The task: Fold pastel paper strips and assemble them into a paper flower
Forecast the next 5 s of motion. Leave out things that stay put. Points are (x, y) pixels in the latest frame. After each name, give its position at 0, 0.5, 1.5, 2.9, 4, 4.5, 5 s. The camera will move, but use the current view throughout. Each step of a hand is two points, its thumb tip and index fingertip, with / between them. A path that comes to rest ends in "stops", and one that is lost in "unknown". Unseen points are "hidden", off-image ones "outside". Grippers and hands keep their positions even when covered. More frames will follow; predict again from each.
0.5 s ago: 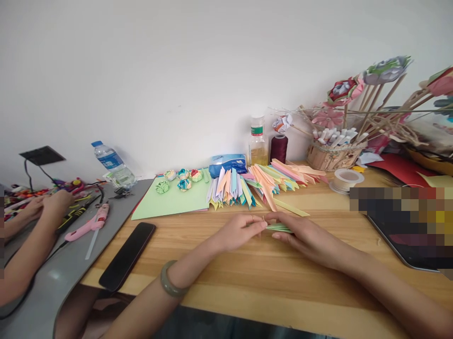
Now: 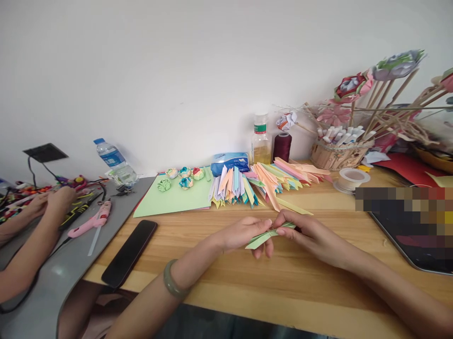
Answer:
green and peach folded paper bundle: (270, 235) (279, 233) (275, 240) (269, 231) (267, 219) (269, 227) (270, 229)
left hand: (274, 218)/(276, 246) (279, 234)/(286, 249) (283, 244)/(281, 256) (272, 227)/(281, 231) (276, 229)/(277, 227) (274, 243)/(272, 214) (276, 245)/(270, 209)
right hand: (277, 229)/(278, 235) (282, 227)/(284, 237) (279, 231)/(281, 242) (278, 216)/(272, 220) (280, 241)/(271, 194) (287, 236)/(269, 209) (277, 232)/(270, 227)

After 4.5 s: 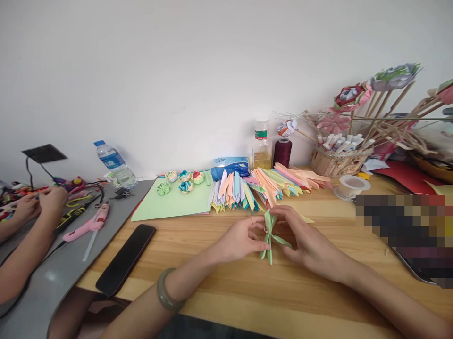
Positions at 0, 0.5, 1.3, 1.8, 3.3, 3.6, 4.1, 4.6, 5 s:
green and peach folded paper bundle: (270, 234) (270, 236) (268, 235) (268, 231) (270, 231) (269, 236) (270, 245) (268, 238) (269, 236)
left hand: (275, 251)/(272, 221) (276, 254)/(271, 216) (265, 247)/(273, 211) (260, 237)/(267, 216) (282, 243)/(275, 251) (287, 262)/(273, 250) (287, 276)/(278, 255) (283, 264)/(278, 246) (273, 258)/(269, 248)
right hand: (287, 244)/(270, 216) (277, 240)/(270, 234) (275, 238)/(272, 237) (277, 232)/(272, 233) (280, 224)/(283, 215) (282, 231)/(279, 231) (292, 247)/(274, 242) (279, 242)/(275, 240) (277, 237)/(276, 241)

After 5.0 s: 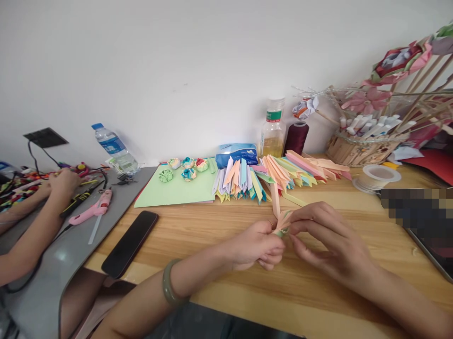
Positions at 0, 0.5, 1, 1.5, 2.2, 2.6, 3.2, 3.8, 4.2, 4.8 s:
green and peach folded paper bundle: (281, 230) (279, 230) (278, 222) (284, 230) (280, 229) (280, 230) (278, 229) (272, 223) (270, 224) (277, 206)
left hand: (285, 253)/(281, 242) (280, 253)/(269, 245) (282, 237)/(292, 230) (287, 231)/(298, 253) (284, 235)/(284, 228) (276, 231)/(280, 219) (268, 229)/(277, 221) (264, 225)/(257, 207) (268, 228)/(258, 208) (281, 226)/(283, 228)
right hand: (291, 231)/(290, 235) (286, 233)/(281, 230) (309, 227)/(305, 229) (293, 225)/(282, 208) (297, 234)/(273, 218) (288, 234)/(274, 226) (294, 231)/(274, 218) (306, 236)/(281, 213) (303, 237)/(279, 213) (299, 234)/(277, 215)

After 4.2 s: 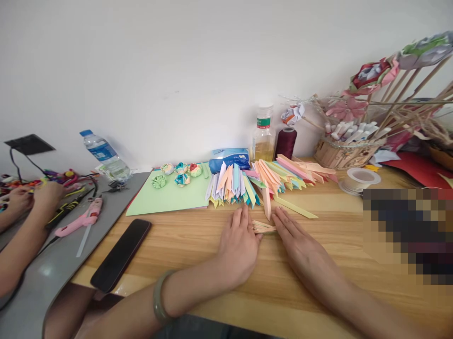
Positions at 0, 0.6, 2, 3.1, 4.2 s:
green and peach folded paper bundle: (262, 228) (269, 210) (269, 206) (270, 204) (279, 225)
left hand: (260, 232)/(251, 212) (272, 230)/(275, 231) (274, 207)/(265, 213) (269, 202)/(265, 209) (278, 225)/(272, 228)
right hand: (293, 240)/(270, 217) (289, 237)/(269, 219) (278, 198)/(279, 208) (270, 211)/(272, 223) (277, 216)/(281, 225)

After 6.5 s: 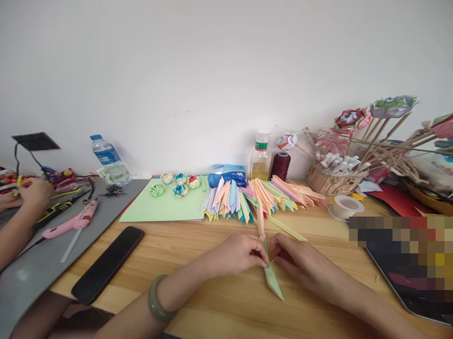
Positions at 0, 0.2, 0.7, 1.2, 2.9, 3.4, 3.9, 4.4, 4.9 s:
green and peach folded paper bundle: (270, 271) (270, 272) (268, 267) hidden (274, 226) (271, 220) (269, 215) (272, 212) (270, 216)
long beige string: hidden hidden hidden hidden hidden (435, 202) (406, 184) (409, 205) (323, 204)
left hand: (267, 263)/(273, 269) (265, 262)/(276, 260) (267, 265)/(269, 262) (259, 263)/(269, 265) (275, 233)/(274, 247) (274, 224)/(276, 243) (273, 220)/(275, 240) (282, 219)/(276, 233) (274, 217)/(274, 237)
right hand: (277, 251)/(275, 258) (277, 249)/(283, 255) (279, 275)/(275, 269) (279, 260)/(274, 263) (406, 232)/(406, 239) outside (451, 143)/(436, 150) (431, 177)/(418, 176) (276, 217)/(260, 210)

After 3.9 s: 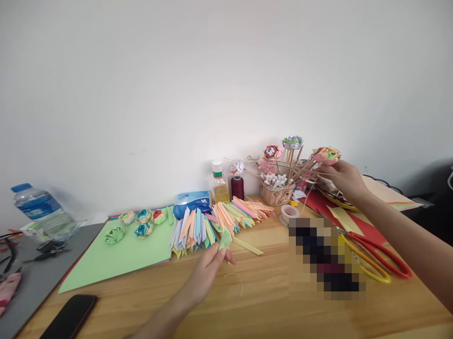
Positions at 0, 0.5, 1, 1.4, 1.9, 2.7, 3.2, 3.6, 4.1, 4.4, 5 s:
green and peach folded paper bundle: (224, 241) (225, 239) (222, 245) (224, 251) (216, 249) (217, 253) (223, 239) (227, 238) (228, 238) (228, 237) (231, 233)
long beige string: (309, 193) (295, 220) (255, 226) (255, 228) (250, 227) (245, 226) (257, 224) stops
left hand: (226, 246)/(232, 263) (231, 245)/(230, 257) (223, 246)/(227, 263) (223, 254)/(228, 271) (216, 238)/(221, 248) (217, 236)/(221, 250) (225, 235)/(226, 251) (226, 240)/(234, 248) (223, 232)/(229, 253) (229, 239)/(234, 250) (226, 238)/(227, 254)
right hand: (321, 166)/(318, 170) (299, 202)/(298, 199) (224, 246)/(216, 239) (225, 250)/(220, 246) (221, 286)/(225, 219) (219, 274)/(217, 226) (227, 236)/(231, 207) (228, 242)/(230, 220) (222, 243)/(229, 249) (224, 237)/(229, 246) (224, 240)/(229, 240)

